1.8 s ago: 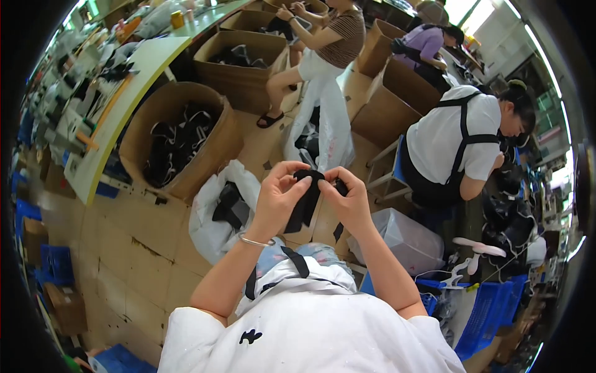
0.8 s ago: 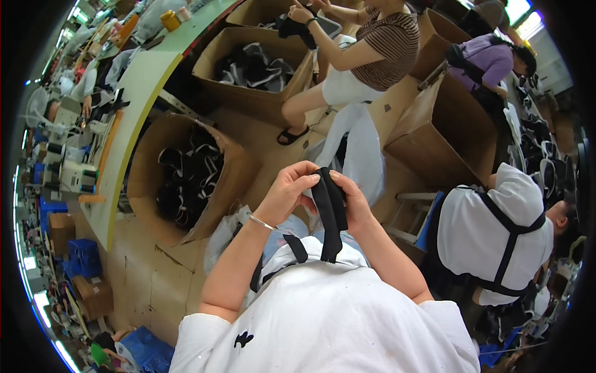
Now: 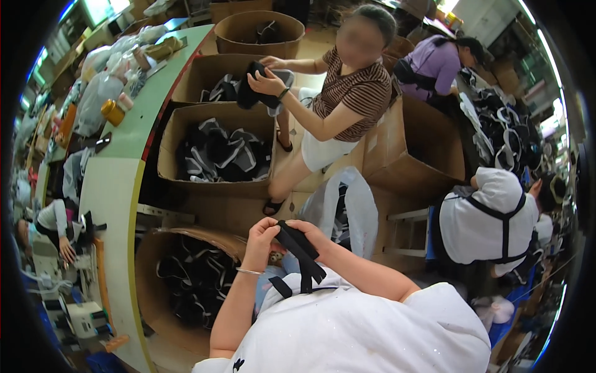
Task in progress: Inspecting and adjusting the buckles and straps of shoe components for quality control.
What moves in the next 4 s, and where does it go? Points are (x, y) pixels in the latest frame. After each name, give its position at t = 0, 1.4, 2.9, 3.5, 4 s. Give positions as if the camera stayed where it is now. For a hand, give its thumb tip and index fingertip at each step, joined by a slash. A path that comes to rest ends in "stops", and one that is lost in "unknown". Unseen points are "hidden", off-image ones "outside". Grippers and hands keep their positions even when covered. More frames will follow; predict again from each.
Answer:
black fabric strap: (300, 248) (274, 192) (278, 174) stops
black fabric strap: hidden hidden (277, 150) (308, 170) (295, 160)
left hand: (278, 226)/(281, 227) (262, 183)/(258, 185) (268, 159)/(271, 157) (271, 154)/(272, 157) (267, 154)/(267, 157)
right hand: (290, 222)/(282, 230) (245, 191)/(230, 176) (279, 153)/(273, 147) (276, 152)/(277, 155) (283, 163)/(277, 149)

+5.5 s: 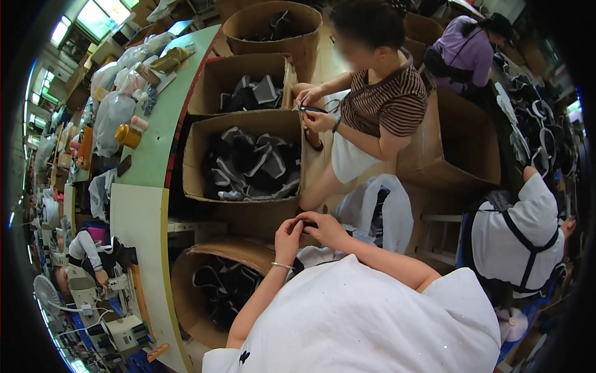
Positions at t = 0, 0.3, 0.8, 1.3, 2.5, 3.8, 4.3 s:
black fabric strap: (305, 225) (303, 226) (303, 228) (300, 228) (299, 221) (292, 227) (300, 226)

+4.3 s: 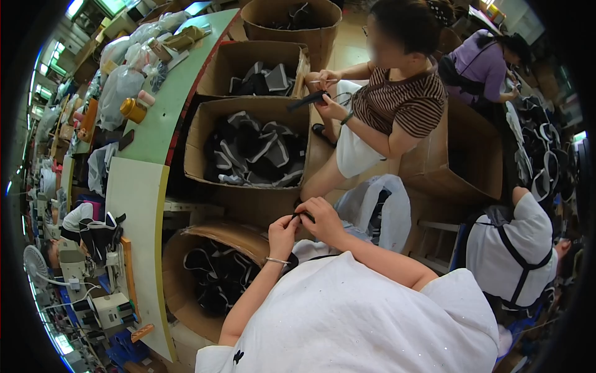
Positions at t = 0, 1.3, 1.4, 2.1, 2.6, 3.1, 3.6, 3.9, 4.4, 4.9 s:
black fabric strap: (300, 216) (306, 220) (306, 219) (302, 205) (311, 192) (324, 161) (335, 157) (320, 148) (304, 145) (310, 148)
left hand: (297, 217)/(299, 219) (290, 208)/(285, 205) (290, 206)/(285, 203) (282, 200)/(281, 195) (296, 188)/(292, 182) (305, 163)/(305, 161) (319, 159)/(317, 154) (306, 146)/(306, 144) (291, 145)/(294, 140) (300, 141)/(302, 145)
right hand: (304, 216)/(303, 212) (300, 202)/(296, 208) (300, 200)/(297, 206) (299, 195)/(297, 198) (308, 183)/(305, 185) (325, 168)/(327, 162) (327, 163)/(328, 153) (314, 154)/(314, 148) (300, 151)/(301, 149) (306, 150)/(308, 149)

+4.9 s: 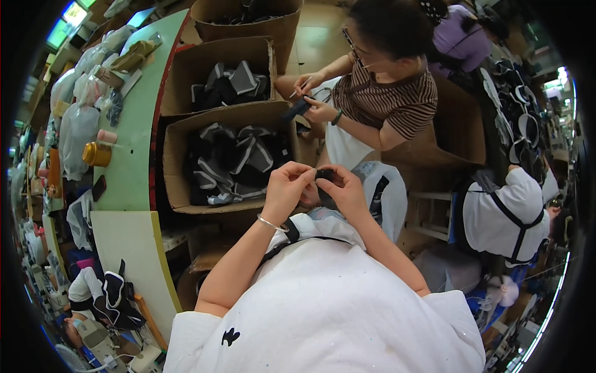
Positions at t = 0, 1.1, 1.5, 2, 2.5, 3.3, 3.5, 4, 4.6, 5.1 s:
black fabric strap: (324, 176) (332, 182) (332, 179) (334, 184) (330, 192) (329, 192) (329, 194) (327, 189) stops
left hand: (313, 172)/(314, 174) (325, 171)/(328, 172) (324, 169)/(326, 170) (326, 172)/(326, 171) (325, 179)/(325, 176) (320, 185)/(320, 182) (318, 186)/(319, 183) (317, 181)/(315, 176) stops
right hand: (320, 179)/(320, 177) (335, 173)/(332, 169) (335, 171)/(332, 166) (333, 174)/(331, 168) (334, 178)/(327, 171) (332, 181)/(329, 177) (331, 181)/(329, 178) (331, 178)/(329, 176) stops

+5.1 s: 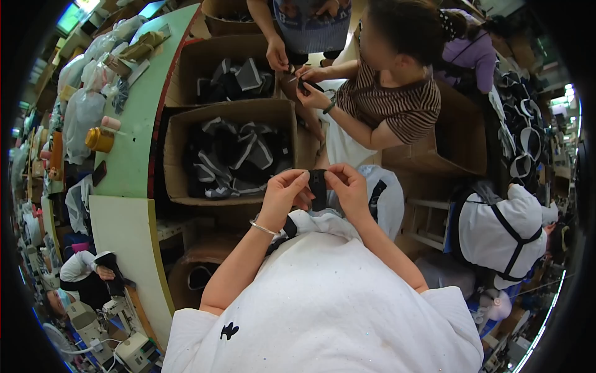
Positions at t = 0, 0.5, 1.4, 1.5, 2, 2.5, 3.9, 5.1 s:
black fabric strap: (318, 188) (314, 194) (305, 198) (305, 198) (303, 195) (303, 203) (305, 194) (300, 190)
left hand: (309, 177)/(312, 176) (308, 181)/(309, 182) (296, 179)/(298, 181) (295, 178)/(298, 181) (291, 179)/(295, 181) (299, 183)/(297, 181) (305, 176)/(302, 170) (303, 173)/(304, 167)
right hand: (327, 173)/(325, 173) (318, 180)/(318, 178) (306, 179)/(306, 180) (306, 178)/(305, 180) (306, 179)/(308, 175) (308, 185)/(310, 181) (312, 173)/(313, 164) (315, 178)/(312, 165)

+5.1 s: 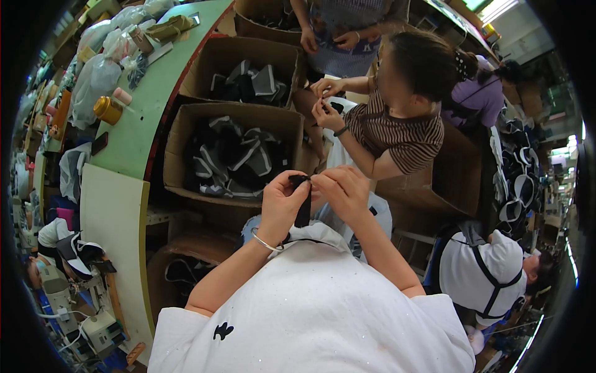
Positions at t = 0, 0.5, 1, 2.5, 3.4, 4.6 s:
black fabric strap: (303, 199) (308, 192) (311, 184) (310, 190) (313, 195) (307, 192)
left hand: (309, 183)/(310, 178) (306, 175)/(311, 171) (306, 170)/(311, 167) (307, 178)/(309, 174) (305, 173)/(307, 169) (294, 168)/(296, 169)
right hand: (319, 190)/(319, 177) (322, 183)/(319, 174) (319, 174)/(322, 169) (323, 172)/(322, 173) (316, 174)/(316, 174) (315, 174)/(309, 174)

